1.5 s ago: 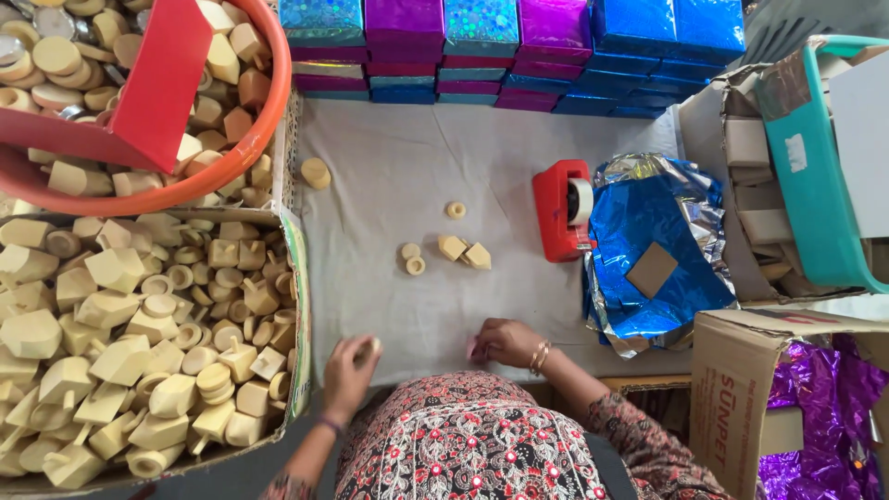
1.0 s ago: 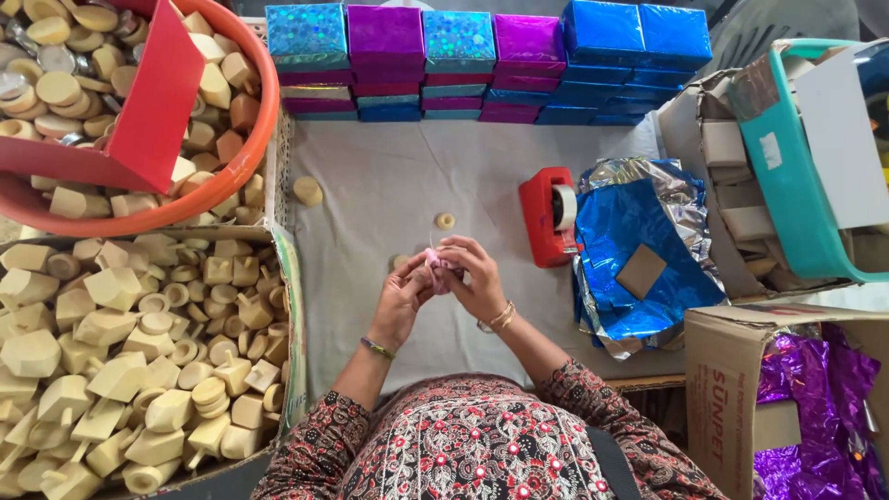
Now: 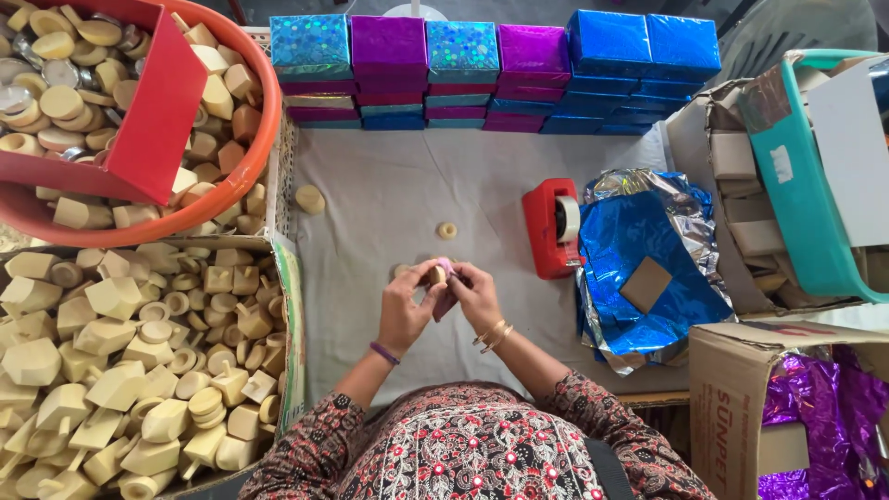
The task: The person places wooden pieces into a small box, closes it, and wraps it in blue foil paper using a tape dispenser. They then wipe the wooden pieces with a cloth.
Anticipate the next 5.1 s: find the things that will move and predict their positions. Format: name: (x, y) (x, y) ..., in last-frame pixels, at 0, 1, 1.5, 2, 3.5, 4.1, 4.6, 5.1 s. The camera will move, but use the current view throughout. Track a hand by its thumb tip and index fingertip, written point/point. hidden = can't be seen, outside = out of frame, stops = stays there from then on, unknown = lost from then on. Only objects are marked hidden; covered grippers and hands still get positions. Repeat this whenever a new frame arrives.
small round wooden disc: (439, 275) (418, 285) (427, 282) (434, 287) (436, 289) (437, 284) (427, 288) (430, 293)
small pink cloth: (444, 278) (428, 282) (439, 294) (441, 296) (442, 300) (441, 294) (431, 274) (410, 292)
left hand: (441, 283)/(433, 261) (417, 282)/(424, 269) (431, 291)/(428, 265) (437, 297)/(433, 269) (437, 299)/(435, 273) (435, 295)/(431, 271) (431, 297)/(429, 273) (426, 306)/(428, 292)
right hand: (448, 279)/(443, 271) (443, 289)/(434, 275) (443, 283)/(440, 280) (442, 286)/(438, 283) (439, 292)/(438, 285) (441, 282)/(436, 275) (440, 283)/(434, 271) (429, 296)/(421, 288)

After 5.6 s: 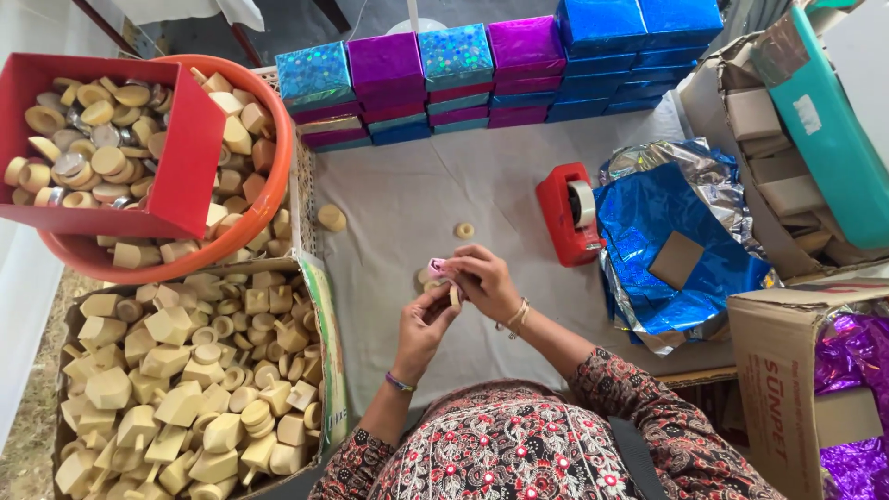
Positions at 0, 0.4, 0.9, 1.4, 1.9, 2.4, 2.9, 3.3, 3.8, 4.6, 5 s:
small round wooden disc: (454, 296) hidden hidden hidden hidden hidden (420, 295) (427, 293) (436, 290) hidden hidden
small pink cloth: (438, 268) (425, 281) (424, 281) (430, 283) (422, 294) (424, 292) (429, 296) (431, 299) (433, 299) (437, 273) (444, 274)
left hand: (452, 306)/(452, 287) (446, 305)/(445, 289) (445, 307)/(443, 289) (448, 305)/(447, 288) (406, 280)/(429, 276) (419, 283)/(435, 261) (394, 273)/(437, 252) (398, 276)/(445, 253) (398, 273)/(448, 252) (412, 274)/(450, 257) (416, 274)/(458, 256)
right hand: (450, 281)/(443, 271) (443, 290)/(433, 281) (439, 294)/(430, 286) (438, 281)/(434, 274) (437, 306)/(430, 297) (437, 302)/(429, 292) (439, 302)/(433, 291) (443, 309)/(436, 297) (441, 315)/(434, 305) (442, 292)/(436, 278) (452, 298)/(443, 284)

